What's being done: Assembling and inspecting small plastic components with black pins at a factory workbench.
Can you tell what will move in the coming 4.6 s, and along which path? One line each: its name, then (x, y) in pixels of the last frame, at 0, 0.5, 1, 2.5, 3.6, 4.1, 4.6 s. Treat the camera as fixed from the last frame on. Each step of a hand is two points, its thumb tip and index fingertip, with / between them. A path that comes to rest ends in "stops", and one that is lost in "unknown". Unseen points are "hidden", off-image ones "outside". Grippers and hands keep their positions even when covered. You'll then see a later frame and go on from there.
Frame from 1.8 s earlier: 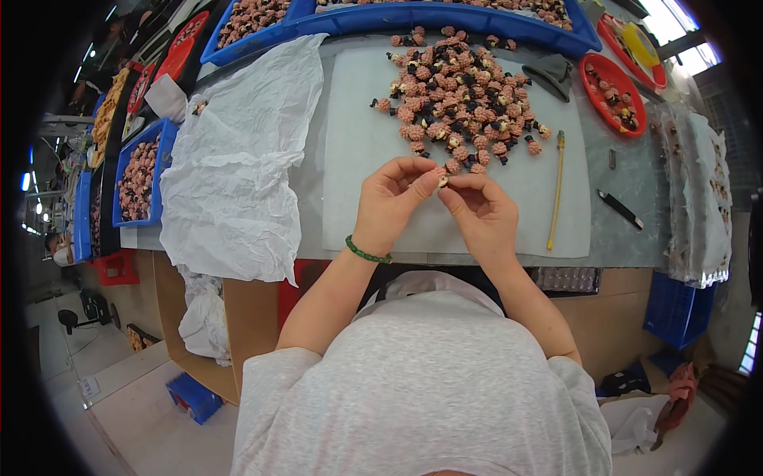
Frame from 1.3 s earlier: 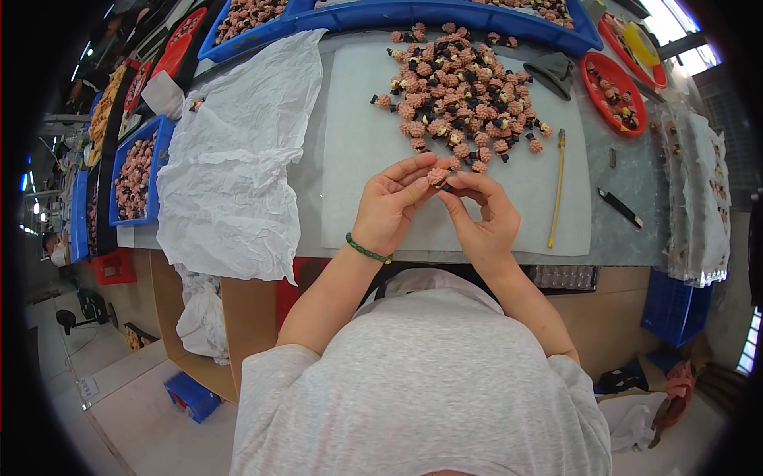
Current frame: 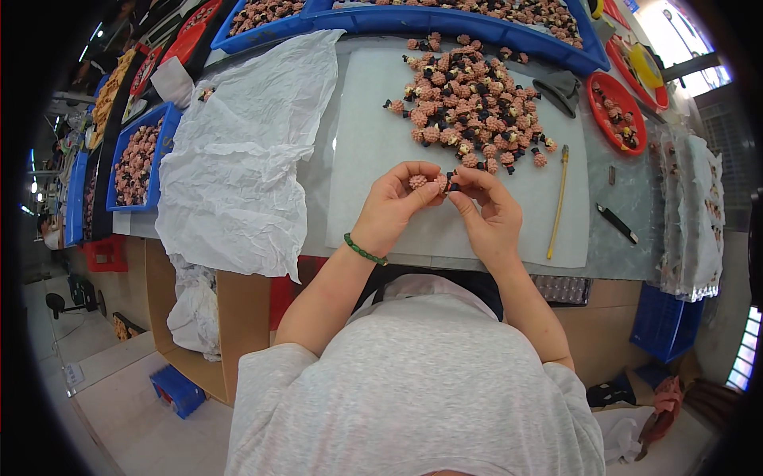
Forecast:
pink and black figurine: (418, 183) (407, 197) (392, 215) (224, 90) stops
pink and black figurine: (445, 182) (448, 189) (411, 219) (231, 86) stops
pink and black figurine: hidden hidden hidden hidden (447, 186) (415, 179) (418, 181)
pink and black figurine: hidden hidden hidden hidden hidden (463, 161) (450, 181)
left hand: (432, 182)/(436, 168) (447, 192)/(449, 176) (403, 225)/(408, 186) (426, 262)/(464, 202) (438, 183)/(448, 168) (438, 169)/(442, 167) (437, 179)/(444, 166)
right hand: (453, 197)/(462, 169) (455, 196)/(455, 184) (437, 198)/(430, 200) (462, 177)/(456, 155) (453, 205)/(462, 190) (467, 170)/(474, 151) (457, 202)/(469, 175)

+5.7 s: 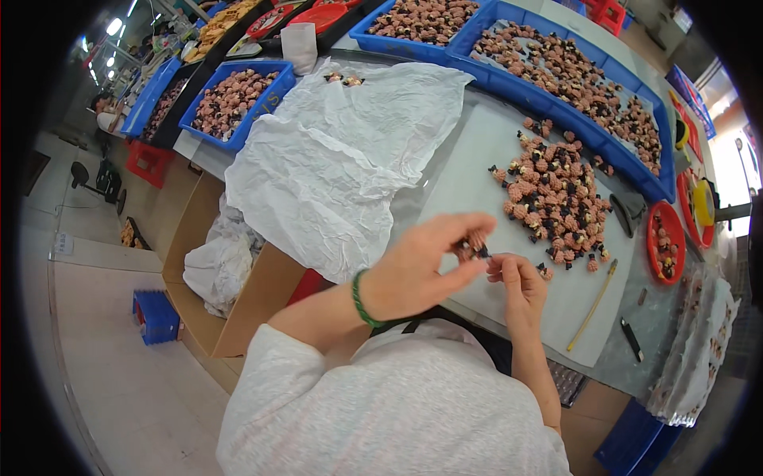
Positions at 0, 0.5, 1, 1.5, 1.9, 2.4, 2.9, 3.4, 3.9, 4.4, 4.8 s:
pink and black figurine: (464, 249) (428, 174) (398, 119) (376, 82) stops
pink and black figurine: (477, 246) (386, 72) (385, 77) stops
pink and black figurine: hidden hidden hidden (549, 267) (546, 271) (520, 267) (508, 259) (508, 256) (507, 254) (505, 270) (411, 71)
pink and black figurine: hidden hidden hidden hidden hidden hidden (553, 250) (524, 269) (529, 267) (513, 274) (424, 71)
left hand: (475, 253)/(488, 214) (384, 75)/(373, 74) (393, 87)/(372, 70) (489, 317)/(531, 271) (526, 276)/(533, 273) (516, 255)/(525, 253) (510, 245)/(519, 242) (523, 254)/(528, 255) (516, 251)/(525, 240) (509, 280)/(520, 257) (425, 85)/(427, 67)
right hand: (510, 260)/(496, 259) (517, 260)/(504, 258) (536, 273)/(544, 265) (558, 279)/(567, 269) (538, 277)/(552, 263) (518, 279)/(536, 265) (550, 258)/(556, 246) (526, 276)/(538, 264) (531, 277)/(547, 263) (521, 266)/(516, 267) (505, 270)/(499, 264)

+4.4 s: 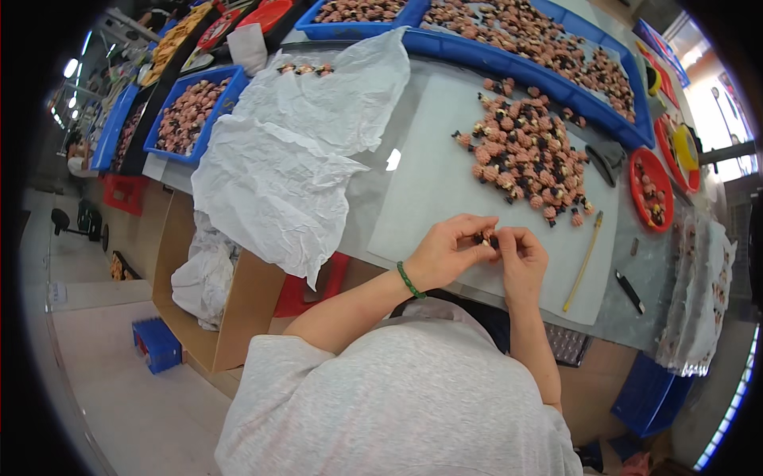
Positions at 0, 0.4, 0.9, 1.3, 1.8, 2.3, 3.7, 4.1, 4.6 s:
pink and black figurine: (482, 238) (351, 53) (352, 58) (353, 62) stops
pink and black figurine: (491, 240) (364, 48) (358, 72) (359, 69) stops
pink and black figurine: hidden hidden hidden (551, 213) (544, 214) (509, 232) hidden (485, 213) (487, 206)
left hand: (487, 247)/(495, 222) (368, 63)/(368, 44) (359, 74)/(358, 72) (364, 75)/(349, 55) (494, 297)/(521, 260) (500, 215)/(504, 208) (496, 212)/(502, 212) (501, 220)/(511, 200) (491, 213)/(498, 197)
right hand: (498, 231)/(494, 232) (483, 238)/(476, 233) (476, 242)/(473, 237) (470, 243)/(471, 235) (541, 222)/(547, 214) (512, 242)/(519, 226) (505, 235)/(509, 217) (512, 235)/(537, 208) (505, 230)/(507, 220)

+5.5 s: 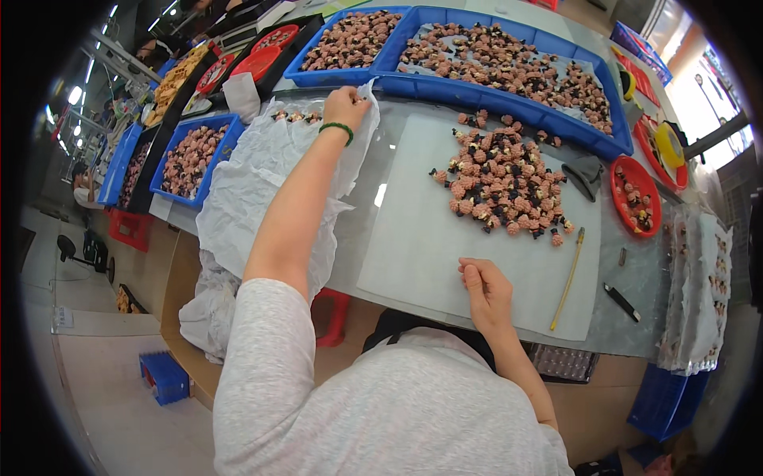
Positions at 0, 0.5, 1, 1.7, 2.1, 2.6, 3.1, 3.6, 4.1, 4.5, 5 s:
pink and black figurine: (356, 98) hidden hidden (363, 112) stops
pink and black figurine: (361, 99) (355, 117) (360, 113) (368, 108) stops
crumpled white tissue sheet: (280, 196) (280, 196) (285, 191) (292, 191) (295, 188) (310, 195) (309, 182) (301, 178) stops
left hand: (368, 104)/(357, 97) (362, 125)/(354, 117) (394, 116)/(364, 94) (265, 170)/(261, 164) (272, 169)/(261, 149) (292, 139)/(279, 125) (275, 118)/(263, 104) (471, 126)/(463, 106) (465, 122)/(459, 119) (439, 166)/(433, 153) (467, 225)/(461, 193)
right hand: (470, 268)/(465, 262) (465, 267)/(460, 263) (465, 269)/(461, 267) (336, 234)/(322, 225) (322, 226)/(323, 193) (393, 179)/(377, 184) (631, 388)/(569, 371) (640, 472)/(631, 445) (559, 295)/(572, 280) (570, 268)/(577, 254) (485, 258)/(491, 234)

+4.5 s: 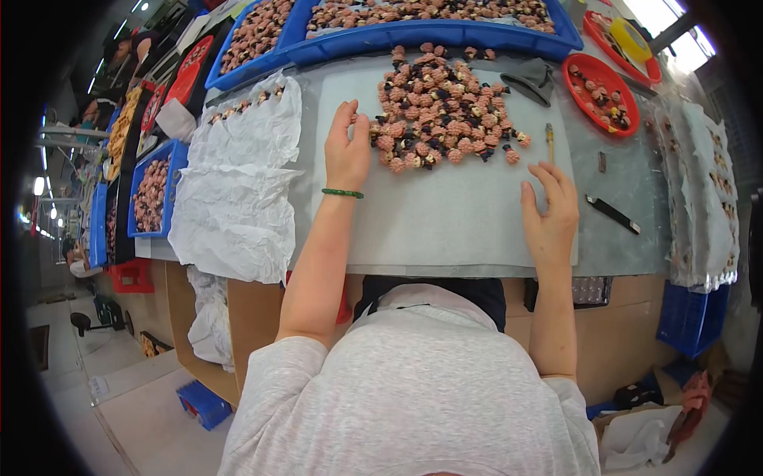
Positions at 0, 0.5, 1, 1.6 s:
pink and black figurine: hidden (426, 177) (420, 183) (389, 192)
pile of pink and black figurines: (441, 109) (432, 111) (425, 111) (425, 111)
left hand: (362, 116)/(356, 105) (401, 166)/(388, 136) (395, 187)/(396, 172) (377, 180)/(389, 169)
right hand: (536, 184)/(539, 166) (433, 196)/(430, 168) (425, 192)/(427, 173) (411, 201)/(410, 171)

